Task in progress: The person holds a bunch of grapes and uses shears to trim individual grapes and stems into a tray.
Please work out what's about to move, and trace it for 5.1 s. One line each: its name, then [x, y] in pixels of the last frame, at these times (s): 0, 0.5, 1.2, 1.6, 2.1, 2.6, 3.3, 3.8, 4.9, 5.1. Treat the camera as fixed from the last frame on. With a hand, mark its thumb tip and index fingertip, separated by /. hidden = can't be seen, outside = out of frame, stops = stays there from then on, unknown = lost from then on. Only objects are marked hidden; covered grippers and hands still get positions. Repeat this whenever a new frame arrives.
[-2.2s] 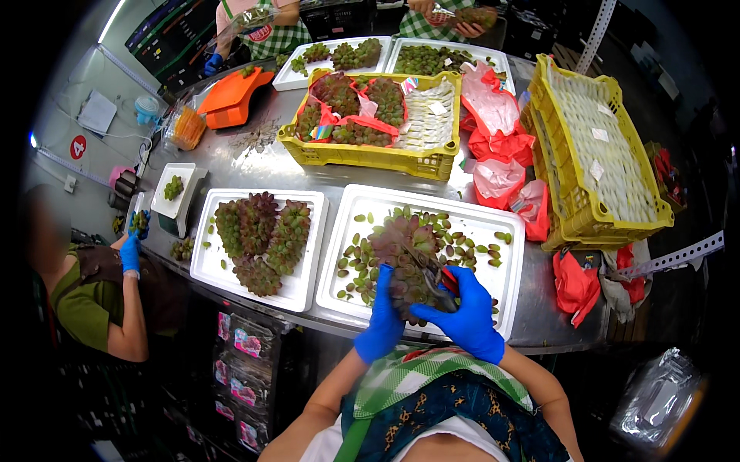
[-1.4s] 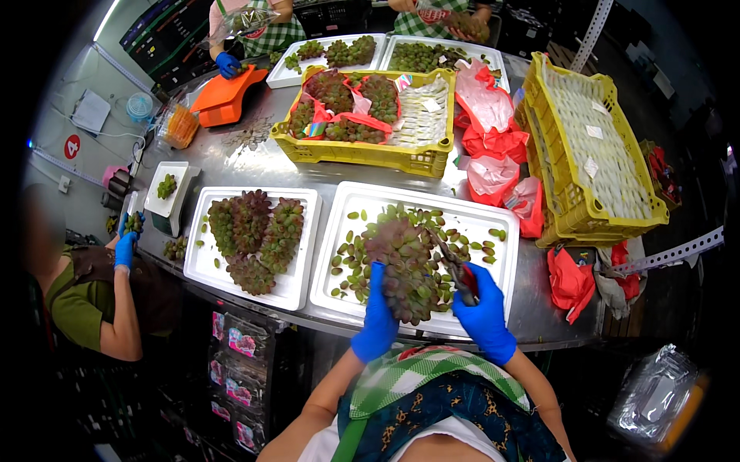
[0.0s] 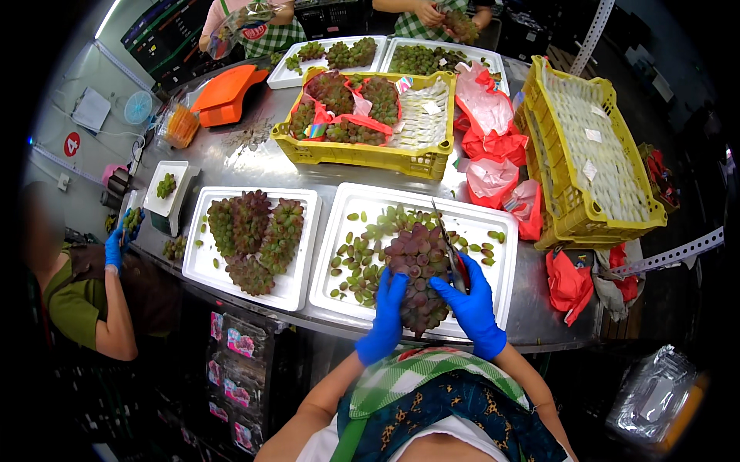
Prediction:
red-handled metal shears: [453, 256] [469, 248] [455, 247] [429, 274] [425, 284] [376, 275] [420, 279] [426, 274] [423, 281] [423, 281]
dark purple grape bunch: [419, 275] [432, 274] [398, 269] [383, 272] [378, 285] [231, 275] [216, 240] [204, 237] stops
left hand: [402, 277]/[401, 263] [437, 304]/[407, 251] [360, 268]/[399, 256] [369, 285]/[386, 253] [364, 314]/[364, 262] [214, 282]/[224, 264] [202, 241]/[205, 236] [312, 270]/[303, 250] [365, 305]/[366, 286] [364, 303]/[365, 286]
right hand: [433, 283]/[455, 255] [457, 270]/[452, 259] [446, 275]/[437, 258] [429, 299]/[405, 295] [411, 310]/[394, 299] [367, 298]/[356, 297] [404, 296]/[407, 297] [417, 293]/[438, 262] [368, 164]/[378, 130] [367, 129]/[382, 100]

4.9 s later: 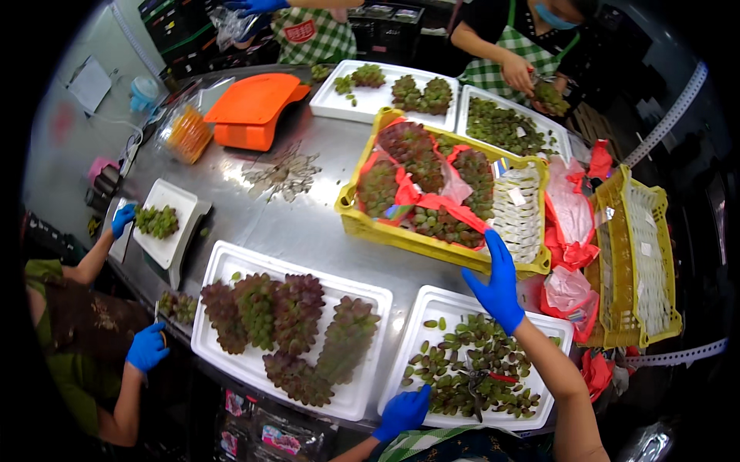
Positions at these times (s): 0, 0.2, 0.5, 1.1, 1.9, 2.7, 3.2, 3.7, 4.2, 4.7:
large reddish-purple grape bunch: [474, 179] [474, 179] [472, 171] [496, 190] [490, 390] [529, 385] [552, 378] [528, 384] [499, 406] [496, 398]
red paper grape wrapper: [459, 152] [459, 152] [458, 158] [469, 180] [466, 342] [522, 263] [566, 277] stops
left hand: [425, 403]/[429, 387] [424, 401]/[427, 386] [423, 402]/[426, 388] [420, 395]/[422, 382] [493, 406]/[503, 376] [546, 285]/[540, 277] [581, 339]/[581, 303] [515, 392]/[515, 365] [473, 416]/[484, 379] [509, 424]/[481, 382]
right hand: [467, 272]/[488, 235] [463, 222]/[487, 189] [457, 194]/[497, 159] [491, 192]/[510, 173] [496, 388]/[482, 371] [538, 410]/[535, 374] [541, 408]/[551, 359] [532, 419]/[549, 360] [530, 415]/[543, 376] [528, 385]/[501, 369]

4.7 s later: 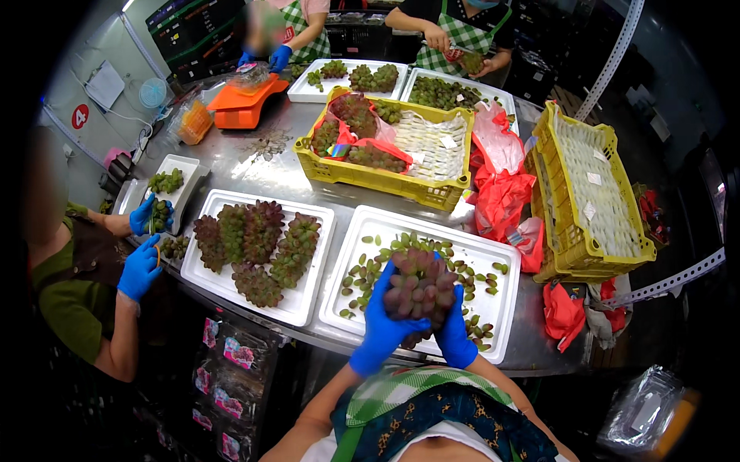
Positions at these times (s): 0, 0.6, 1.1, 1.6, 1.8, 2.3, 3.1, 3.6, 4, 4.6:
red-handled metal shears: [427, 291] [427, 291] [427, 291] [427, 291] [438, 299] [463, 276] [432, 313] stops
large reddish-purple grape bunch: [419, 292] [408, 292] [376, 295] [367, 295] [378, 298] [381, 296] [199, 285] [211, 279] stops
left hand: [427, 312]/[394, 265] [373, 275]/[396, 264] [378, 296]/[393, 282] [347, 283]/[366, 264] [356, 287]/[369, 263] [354, 292]/[365, 272] [177, 293]/[174, 279] [187, 286]/[189, 273] [192, 281]/[197, 276] [203, 295]/[207, 288]
right hand: [454, 283]/[429, 274] [441, 264]/[410, 264] [423, 276]/[426, 256] [418, 325]/[438, 280] [439, 320]/[452, 286] [461, 297]/[470, 279] [429, 329]/[441, 311] [433, 326]/[442, 308] [429, 327]/[438, 308] [425, 327]/[435, 305]

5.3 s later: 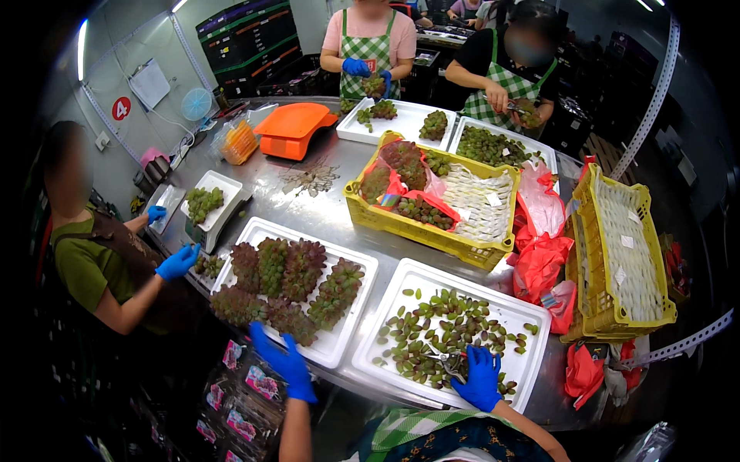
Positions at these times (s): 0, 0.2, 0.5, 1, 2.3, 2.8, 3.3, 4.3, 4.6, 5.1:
red-handled metal shears: [451, 362] [448, 360] [451, 369] [451, 369] [451, 369] [451, 369] [451, 369] [451, 369] [458, 368] [475, 365]
green and red grape bunch: [424, 214] [424, 214] [424, 214] [422, 203] [478, 320] [492, 357] [502, 362] [462, 344] [453, 344] [429, 344]
red paper grape wrapper: [429, 201] [429, 201] [429, 201] [405, 203] [452, 302] [497, 269] [571, 284] stops
left hand: [287, 336]/[262, 328] [396, 355]/[386, 335] [409, 357]/[406, 341] [409, 364]/[407, 347] [431, 303]/[431, 303] [465, 270]/[467, 267] [547, 267]/[549, 249] [437, 338]/[460, 328] [454, 353]/[462, 333] [418, 341]/[433, 330]
right hand: [451, 380]/[470, 349] [444, 365]/[460, 332] [431, 269]/[437, 236] [424, 219]/[423, 185] [506, 304]/[478, 293] [518, 344]/[496, 330] [529, 356]/[508, 347] [492, 340]/[492, 322] [441, 376]/[457, 341] [473, 378]/[480, 355]

